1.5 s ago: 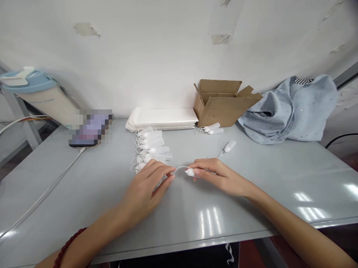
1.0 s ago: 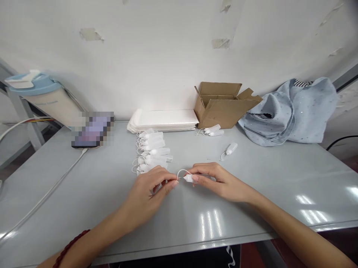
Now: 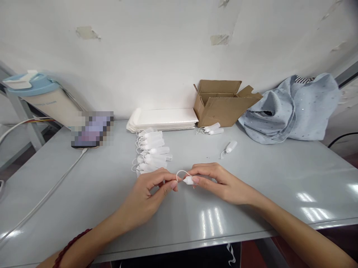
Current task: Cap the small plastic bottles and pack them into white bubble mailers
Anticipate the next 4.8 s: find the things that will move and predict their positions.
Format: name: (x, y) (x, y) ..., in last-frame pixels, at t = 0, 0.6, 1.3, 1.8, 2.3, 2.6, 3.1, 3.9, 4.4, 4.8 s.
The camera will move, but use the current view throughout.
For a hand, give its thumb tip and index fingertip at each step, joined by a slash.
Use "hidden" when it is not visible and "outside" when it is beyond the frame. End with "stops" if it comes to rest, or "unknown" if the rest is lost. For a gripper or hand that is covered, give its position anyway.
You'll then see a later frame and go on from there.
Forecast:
small translucent plastic bottle: (195, 180) (194, 182) (190, 186) (190, 184) (191, 187) (171, 160) (160, 151) stops
small translucent plastic bottle: (231, 147) (231, 147) (231, 147) (231, 147) (231, 147) (231, 147) (233, 148) (199, 177) (195, 184) (195, 184)
left hand: (175, 180)/(179, 189) (174, 183)/(180, 191) (175, 186)/(181, 193) (174, 184)/(180, 190) (176, 187)/(181, 194) (153, 165)/(154, 170) (138, 147)/(141, 151) (170, 177)/(177, 167) (175, 183)/(183, 187) (175, 182)/(183, 188)
right hand: (193, 178)/(185, 187) (192, 181)/(182, 187) (188, 187)/(177, 188) (188, 186)/(177, 177) (188, 190)/(177, 180) (206, 158)/(200, 146) (234, 151)/(223, 146) (197, 182)/(190, 183) (194, 189)/(181, 186) (192, 188)/(181, 187)

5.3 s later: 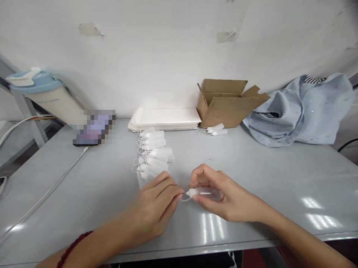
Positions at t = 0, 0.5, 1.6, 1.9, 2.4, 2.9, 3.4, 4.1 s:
small translucent plastic bottle: (204, 194) (204, 193) (194, 180) (194, 184) (193, 186) (160, 148) (158, 147) (158, 147)
small translucent plastic bottle: (216, 128) (216, 128) (216, 128) (216, 128) (216, 128) (216, 128) (216, 128) (220, 141)
left hand: (177, 197)/(187, 200) (179, 194)/(186, 197) (171, 187)/(178, 192) (173, 190)/(178, 198) (173, 191)/(177, 201) (142, 153)/(145, 158) (134, 145)/(138, 145) (134, 145)/(137, 144)
right hand: (197, 198)/(193, 190) (196, 197)/(196, 190) (197, 181)/(189, 180) (197, 186)/(188, 185) (197, 187)/(188, 185) (211, 158)/(204, 147) (222, 140)/(216, 133) (218, 143)/(210, 139)

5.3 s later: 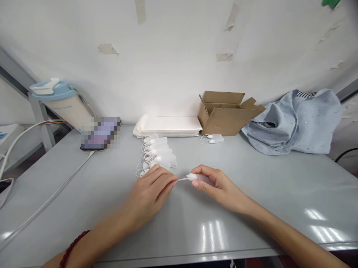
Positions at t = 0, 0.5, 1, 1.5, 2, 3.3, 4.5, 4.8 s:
small translucent plastic bottle: (200, 178) (194, 186) (195, 188) (194, 188) (194, 191) (192, 189) (161, 145) (161, 145)
left hand: (173, 181)/(180, 182) (178, 179)/(181, 186) (177, 179)/(180, 187) (177, 181)/(179, 189) (179, 187)/(184, 188) (176, 184)/(181, 186) (148, 146)/(148, 144) (144, 145)/(146, 142)
right hand: (191, 180)/(191, 183) (188, 186)/(189, 193) (190, 186)/(190, 196) (188, 186)/(190, 196) (190, 189)/(190, 198) (190, 187)/(191, 197) (220, 149)/(213, 143) (220, 148)/(216, 144)

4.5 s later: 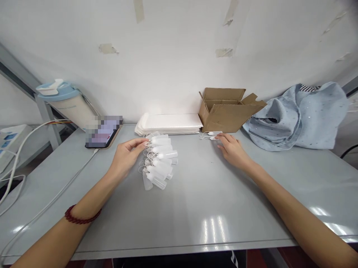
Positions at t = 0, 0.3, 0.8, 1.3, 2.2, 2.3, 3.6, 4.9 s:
small translucent plastic bottle: (217, 138) (219, 142) (213, 153) (204, 171) (200, 177) (200, 177) (199, 184) (168, 155)
left hand: (149, 143)/(150, 141) (145, 142)/(147, 140) (162, 163)/(168, 160) (172, 171)/(179, 164) (180, 177)/(180, 188) (180, 178)/(180, 189) (181, 184)/(182, 193) unknown
right hand: (221, 145)/(213, 139) (221, 144)/(216, 140) (209, 153)/(207, 152) (200, 170)/(195, 170) (199, 175)/(194, 173) (199, 176)/(194, 171) (196, 182)/(194, 181) (221, 142)/(213, 135)

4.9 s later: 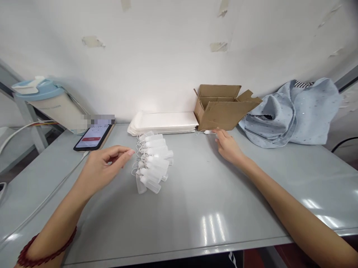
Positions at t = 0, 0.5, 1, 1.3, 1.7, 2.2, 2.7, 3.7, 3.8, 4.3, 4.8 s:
small translucent plastic bottle: (211, 132) (216, 138) (200, 160) (193, 171) (190, 177) (190, 179) (191, 179) (190, 178) (189, 180) (186, 189) (186, 185)
right hand: (217, 140)/(209, 133) (216, 141)/(211, 136) (200, 160)/(192, 159) (194, 173)/(184, 171) (192, 180)/(181, 176) (192, 183)/(180, 178) (193, 184)/(181, 178) (192, 182)/(181, 175) (192, 184)/(180, 178) (193, 189)/(180, 188) (188, 189)/(178, 183)

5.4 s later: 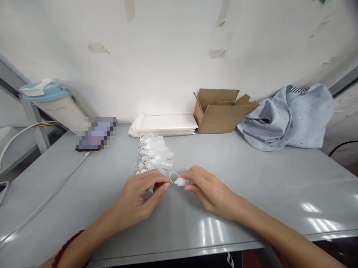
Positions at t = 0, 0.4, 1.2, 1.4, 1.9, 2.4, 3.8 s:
small translucent plastic bottle: (186, 182) (184, 185) (146, 190) (135, 193) (139, 198) (139, 198) hidden
white bubble mailer: (164, 122) (164, 122) (164, 122) (164, 122) (159, 122) (159, 122) (210, 172)
left hand: (164, 182)/(170, 188) (168, 187)/(171, 195) (131, 173)/(133, 177) (131, 168)/(132, 174) (134, 159)/(134, 165) (135, 155)/(133, 163) (180, 175)/(176, 184)
right hand: (188, 185)/(179, 180) (185, 190)/(175, 184) (183, 167)/(179, 162) (179, 146)/(175, 143) (175, 128)/(174, 125) (176, 132)/(175, 125) (195, 186)/(190, 157)

